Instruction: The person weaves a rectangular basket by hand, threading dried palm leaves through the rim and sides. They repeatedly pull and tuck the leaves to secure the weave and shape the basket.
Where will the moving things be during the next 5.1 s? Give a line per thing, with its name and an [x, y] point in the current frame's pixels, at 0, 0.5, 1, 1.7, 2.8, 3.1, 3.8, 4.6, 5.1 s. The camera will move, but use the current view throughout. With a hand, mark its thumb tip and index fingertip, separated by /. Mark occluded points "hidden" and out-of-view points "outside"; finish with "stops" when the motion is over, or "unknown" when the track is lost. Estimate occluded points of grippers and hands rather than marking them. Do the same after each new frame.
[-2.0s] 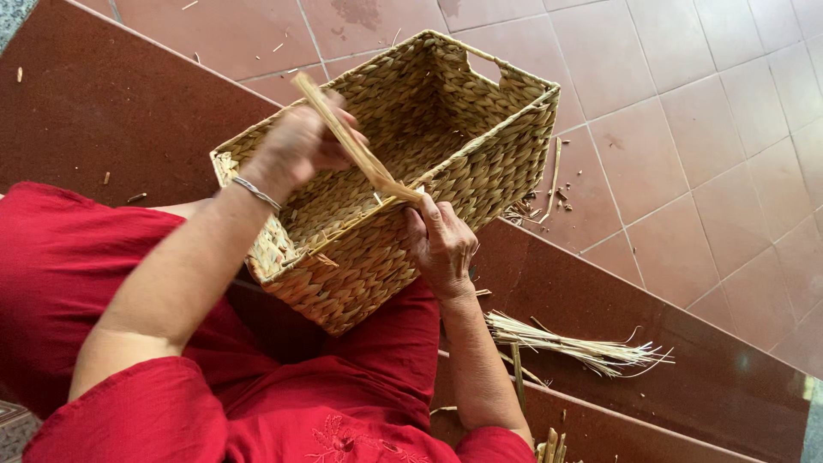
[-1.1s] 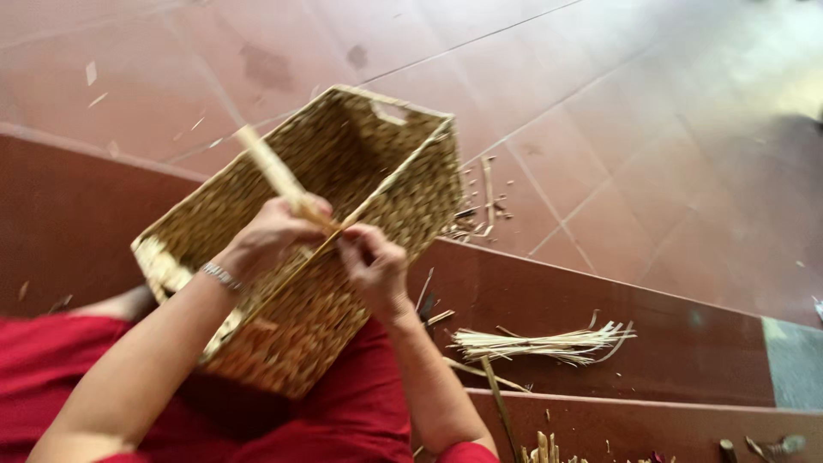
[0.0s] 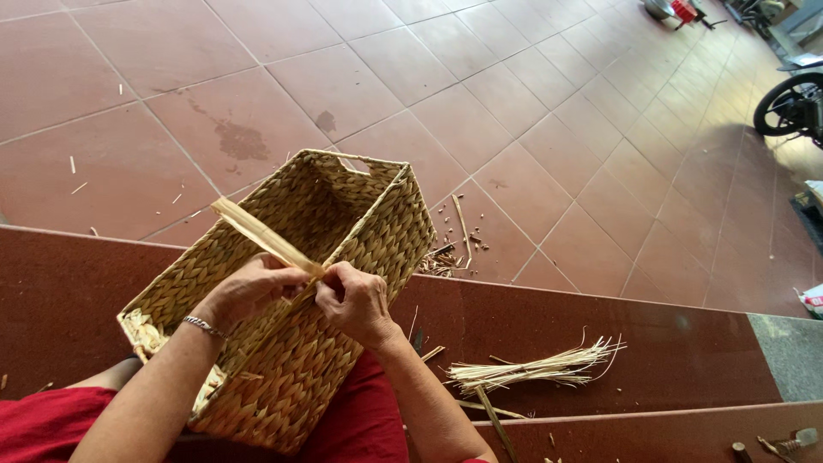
rectangular woven basket: [285, 296] [293, 282] [300, 278] [296, 283] [293, 283] [298, 282] [316, 268] [306, 270] [308, 271]
long dried palm leaf strip: [266, 237] [341, 283] [362, 345] [367, 363] [339, 371] [289, 366] [209, 235] [206, 244] [198, 240]
left hand: [318, 266]/[323, 263] [316, 277]/[322, 265] [316, 276]/[321, 269] [326, 279]/[316, 277] [304, 294]/[304, 279] [310, 269]/[305, 281] [208, 217]/[213, 223] [154, 204]/[90, 173] [153, 221]/[151, 211]
right hand: [324, 283]/[327, 281] [364, 355]/[369, 353] outside/[430, 462] [383, 399]/[387, 369] [332, 374]/[331, 398] [316, 345]/[319, 346] [331, 303]/[338, 273] [348, 301]/[334, 281] [345, 301]/[324, 284]

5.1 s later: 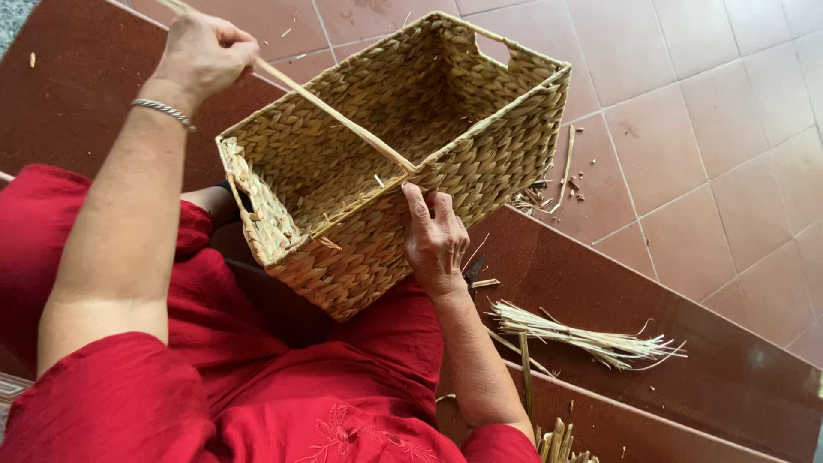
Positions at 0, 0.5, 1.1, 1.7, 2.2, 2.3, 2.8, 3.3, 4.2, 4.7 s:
rectangular woven basket: [396, 161] [396, 163] [395, 165] [396, 165] [385, 172] [377, 179] [373, 184] [373, 188] [386, 170] [387, 176]
long dried palm leaf strip: [296, 87] [285, 66] [331, 94] [338, 106] [350, 92] [336, 107] [346, 115] [382, 214] [424, 282] [410, 234]
left hand: [257, 50]/[257, 38] [219, 14]/[230, 37] [385, 153]/[384, 150] [395, 156]/[387, 148] [401, 174]/[398, 162] [395, 169]/[394, 155] [407, 161]/[404, 167] [404, 178]/[406, 172] [399, 187]/[394, 172] [396, 184]/[393, 180]
right hand: [421, 206]/[410, 181] [433, 203]/[424, 175] [421, 207]/[414, 182] [422, 212]/[413, 181] [404, 201]/[411, 184] [400, 194]/[408, 182] [407, 187]/[405, 193] [433, 268]/[434, 275] [447, 382]/[460, 377] [415, 249]/[414, 247]

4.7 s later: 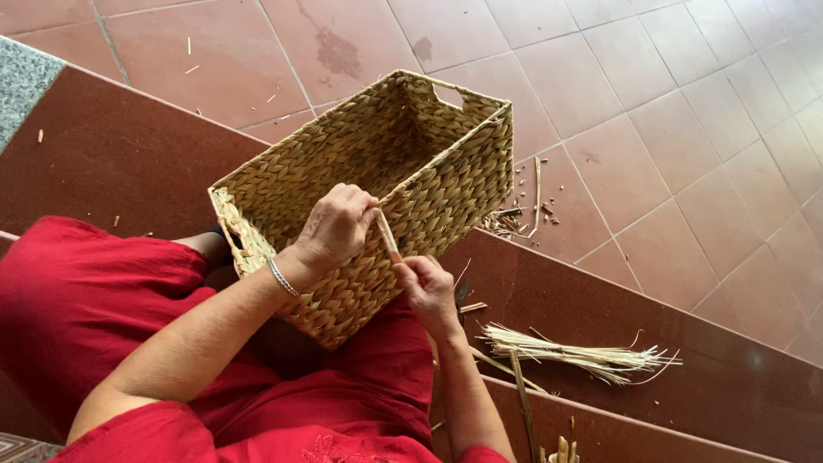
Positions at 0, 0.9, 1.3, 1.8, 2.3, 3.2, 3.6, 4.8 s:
rectangular woven basket: [368, 203] [371, 200] [373, 199] [372, 196] [370, 191] [365, 183] [363, 182] [352, 187]
long dried palm leaf strip: [393, 255] [397, 289] [379, 197] [284, 143] [294, 171] [296, 165] [297, 162] [295, 152]
left hand: [377, 210]/[374, 206] [376, 228]/[366, 217] [360, 185]/[361, 199] [266, 110]/[270, 118] [346, 119]/[346, 126] [336, 173]/[337, 176] [345, 179]/[347, 179] [354, 188]/[362, 186]
right hand: [399, 269]/[399, 268] [404, 292]/[395, 314] [394, 215]/[399, 182] [386, 226]/[379, 206] [342, 210]/[332, 185] [343, 222]/[337, 190] [344, 226]/[339, 193] [337, 213]/[350, 203]

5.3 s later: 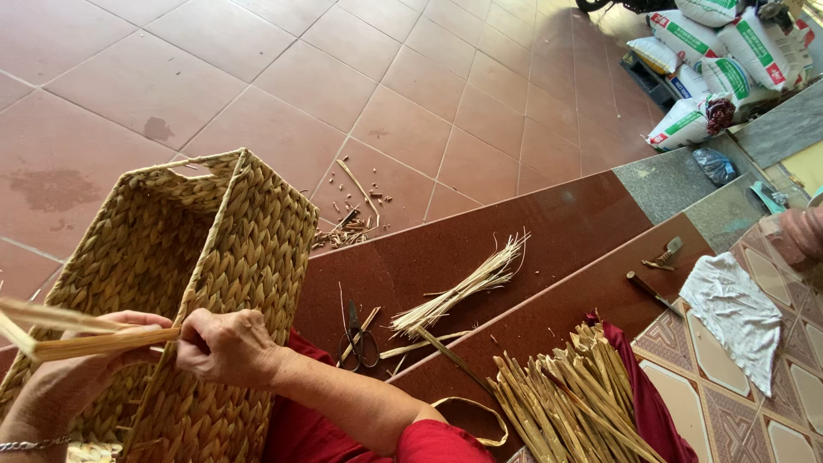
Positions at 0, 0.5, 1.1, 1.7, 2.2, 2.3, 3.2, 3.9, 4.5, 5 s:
rectangular woven basket: [170, 322] [168, 328] [171, 328] [169, 332] [182, 322] [185, 324] [202, 316] [211, 306] [200, 312] [199, 312]
long dried palm leaf strip: [71, 346] [208, 358] [278, 392] [278, 384] [262, 379] [265, 384] [120, 413] [65, 329] [26, 344] [81, 330]
left hand: [176, 319]/[189, 307] [171, 325]/[185, 310] [161, 332]/[175, 317] [178, 328]/[174, 334] [199, 331]/[195, 321] [203, 328]/[199, 326] [151, 326]/[176, 322] outside outside [158, 332]/[164, 331]
right hand: [177, 335]/[183, 333] [285, 404]/[294, 396] [393, 450]/[397, 447] [311, 398]/[302, 375] [254, 385]/[275, 387] [257, 390]/[281, 391] [231, 316]/[219, 297] [223, 313]/[215, 300] [247, 336]/[220, 325] [250, 333]/[219, 327]

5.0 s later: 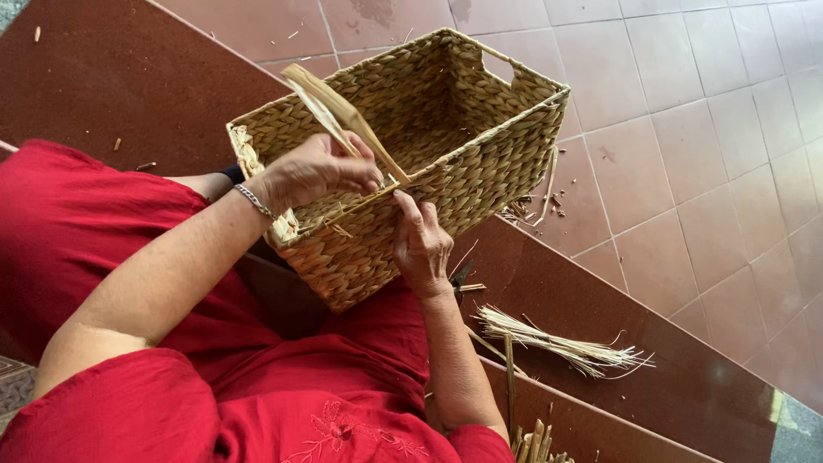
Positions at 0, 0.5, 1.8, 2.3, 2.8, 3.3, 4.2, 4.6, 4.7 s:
long dried palm leaf strip: [332, 103] [339, 114] [393, 224] [403, 255] [416, 281] [416, 274] [395, 265] [407, 263] [411, 264]
left hand: [366, 152]/[366, 154] [382, 179]/[381, 167] [389, 187]/[392, 181] [394, 192]/[404, 180] [390, 190]/[400, 181] [391, 192]/[402, 185] [389, 194]/[387, 190] [391, 197]/[394, 175] [388, 209]/[401, 179]
right hand: [408, 213]/[403, 189] [409, 216]/[402, 192] [417, 281]/[419, 283] [430, 348]/[436, 347] [441, 381]/[448, 383] [429, 346]/[437, 323] [390, 251]/[394, 264] [405, 251]/[399, 273] [415, 250]/[403, 272]

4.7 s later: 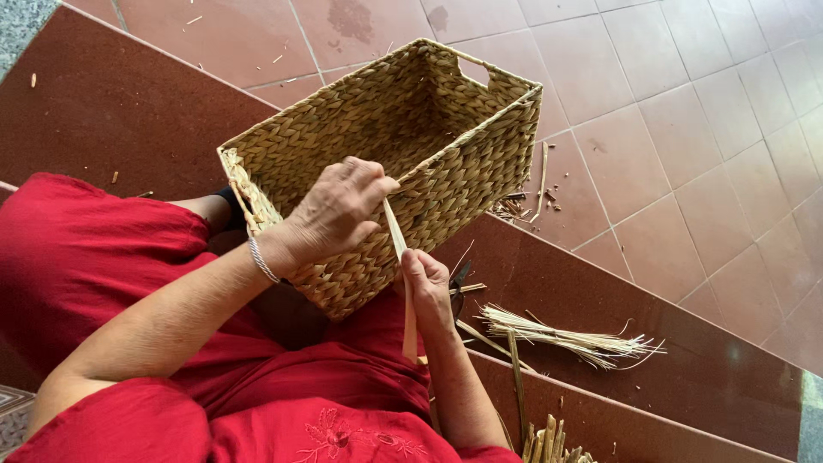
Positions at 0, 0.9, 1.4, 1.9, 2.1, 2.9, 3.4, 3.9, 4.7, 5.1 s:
long dried palm leaf strip: [406, 268] [307, 123] [310, 107] [303, 101] [300, 98] [344, 122] [347, 124] [387, 190] [413, 271] [395, 250]
left hand: [379, 216]/[388, 186] [345, 129]/[346, 134] [308, 77]/[293, 46] unknown
right hand: [410, 254]/[400, 276] [390, 198]/[395, 170] [388, 200]/[397, 173] [394, 216]/[392, 197] [402, 215]/[393, 196] [393, 215]/[392, 197] [385, 209]/[390, 196] [422, 254]/[422, 259] [437, 320]/[444, 299] [390, 251]/[400, 263]

